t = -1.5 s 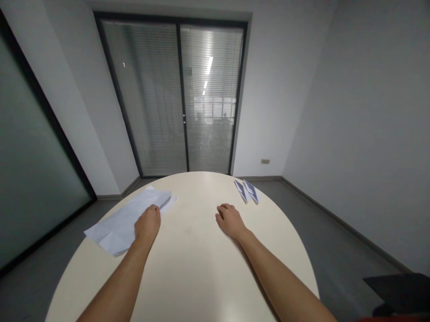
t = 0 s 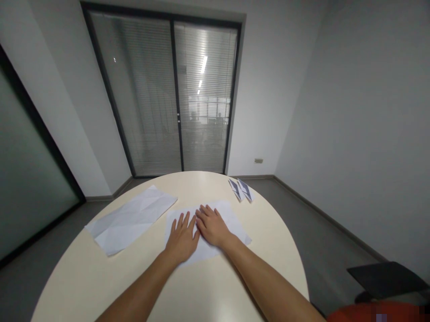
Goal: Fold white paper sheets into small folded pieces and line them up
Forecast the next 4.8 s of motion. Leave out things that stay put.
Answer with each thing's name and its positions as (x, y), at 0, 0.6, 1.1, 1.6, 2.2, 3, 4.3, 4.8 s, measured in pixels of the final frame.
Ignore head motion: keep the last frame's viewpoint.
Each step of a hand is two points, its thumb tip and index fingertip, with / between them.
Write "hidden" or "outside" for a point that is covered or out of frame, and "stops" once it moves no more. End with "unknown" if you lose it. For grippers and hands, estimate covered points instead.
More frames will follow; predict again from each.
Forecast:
left hand: (197, 230)/(195, 218) (191, 224)/(182, 212) (192, 226)/(190, 214) (195, 229)/(191, 215) (188, 222)/(186, 210) (188, 220)/(186, 206) (196, 229)/(191, 224) (202, 237)/(206, 225)
right hand: (198, 220)/(196, 211) (213, 213)/(216, 204) (196, 225)/(200, 210) (215, 211)/(222, 202) (197, 227)/(198, 212) (196, 227)/(197, 212) (216, 217)/(215, 208) (219, 216)/(221, 206)

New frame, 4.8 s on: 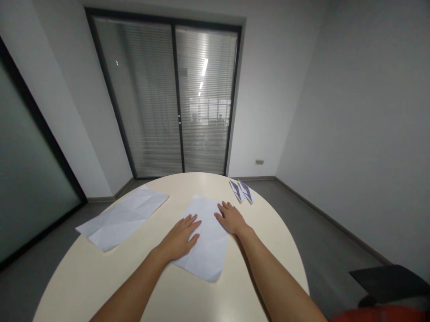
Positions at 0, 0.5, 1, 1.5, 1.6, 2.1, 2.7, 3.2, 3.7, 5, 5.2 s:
white paper sheet: (202, 234) (198, 221) (200, 214) (200, 213) (200, 213) (200, 209) stops
left hand: (197, 235)/(202, 223) (193, 229)/(195, 218) (200, 245)/(202, 227) (197, 237)/(199, 226) (196, 239)/(199, 224) (186, 225)/(188, 228) (184, 218)/(184, 222) (185, 213)/(180, 220) (189, 221)/(189, 214) (186, 223)/(176, 202) (186, 222)/(170, 198)
right hand: (216, 215)/(218, 205) (201, 242)/(200, 219) (207, 236)/(204, 219) (211, 244)/(206, 223) (211, 239)/(207, 222) (215, 224)/(212, 219) (223, 217)/(221, 219) (222, 211)/(226, 216) (223, 207)/(226, 213) (221, 211)/(224, 215) (221, 211)/(224, 215)

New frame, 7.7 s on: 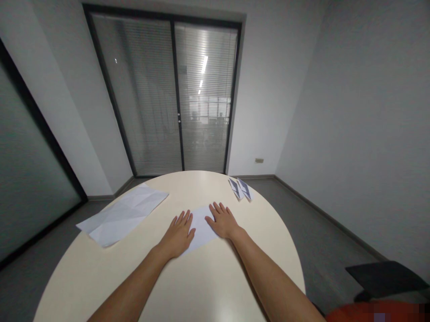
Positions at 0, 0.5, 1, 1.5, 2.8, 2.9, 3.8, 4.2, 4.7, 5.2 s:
white paper sheet: (200, 226) (196, 222) (200, 215) (200, 215) (202, 220) (202, 226) (198, 230) (201, 227) (198, 221) (199, 224)
left hand: (194, 229)/(193, 216) (189, 223)/(191, 213) (198, 232)/(201, 221) (196, 232)/(198, 222) (183, 206)/(185, 208) (181, 206)/(183, 208) (190, 225)/(192, 216) (195, 229)/(195, 216) (190, 223)/(191, 213) (196, 231)/(197, 216)
right hand: (205, 218)/(210, 206) (199, 228)/(200, 213) (203, 230)/(203, 212) (205, 229)/(200, 220) (219, 201)/(219, 198) (218, 204)/(218, 200) (193, 229)/(191, 216) (204, 221)/(204, 208) (194, 231)/(192, 218) (197, 223)/(194, 212)

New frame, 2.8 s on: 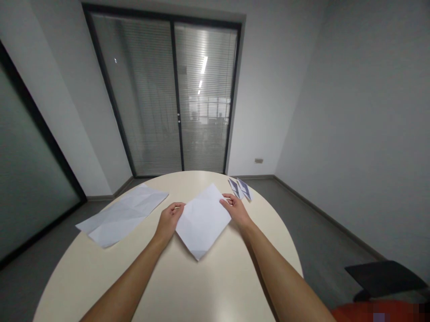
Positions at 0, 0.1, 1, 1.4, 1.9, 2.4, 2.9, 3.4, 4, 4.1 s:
white paper sheet: (203, 220) (203, 226) (199, 230) (202, 227) (199, 221) (200, 224) (199, 223) (199, 222) (200, 219) (199, 218)
left hand: (185, 206)/(186, 208) (182, 206)/(184, 208) (191, 225)/(193, 216) (197, 229)/(196, 216) (191, 224)/(192, 213) (197, 231)/(198, 216) (189, 223)/(182, 209) (197, 227)/(193, 214) stops
right hand: (220, 201)/(221, 198) (219, 204)/(219, 200) (194, 230)/(192, 216) (205, 221)/(205, 208) (196, 231)/(193, 218) (198, 224)/(195, 212) (211, 215)/(219, 204) (199, 224)/(200, 211) (207, 217)/(209, 206) (200, 223)/(199, 213)

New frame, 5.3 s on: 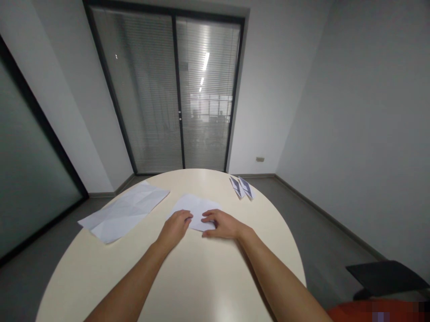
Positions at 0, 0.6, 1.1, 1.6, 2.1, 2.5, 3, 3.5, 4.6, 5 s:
left hand: (189, 219)/(193, 217) (196, 229)/(199, 229) (197, 228)/(201, 228) (198, 228)/(200, 229) (196, 224)/(197, 227) (195, 221)/(195, 224) (192, 218)/(192, 221) (194, 221)/(198, 215) (198, 228)/(203, 219) (201, 232)/(206, 223)
right hand: (203, 238)/(201, 221) (209, 239)/(204, 229) (208, 238)/(203, 226) (208, 239)/(202, 225) (210, 219)/(212, 225) (212, 214)/(209, 215) (211, 211)/(208, 210) (211, 210)/(209, 208) (201, 223)/(199, 212) (207, 219)/(207, 207)

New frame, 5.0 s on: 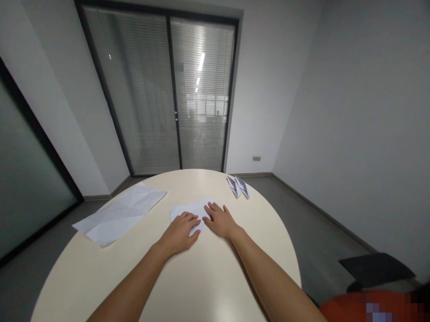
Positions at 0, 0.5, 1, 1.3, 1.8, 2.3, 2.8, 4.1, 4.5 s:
right hand: (204, 219)/(205, 207) (202, 224)/(204, 208) (204, 220)/(204, 209) (209, 212)/(207, 211) (202, 225)/(209, 205) (202, 220)/(211, 204) (201, 230)/(203, 215) (204, 213)/(210, 202) (203, 218)/(208, 204)

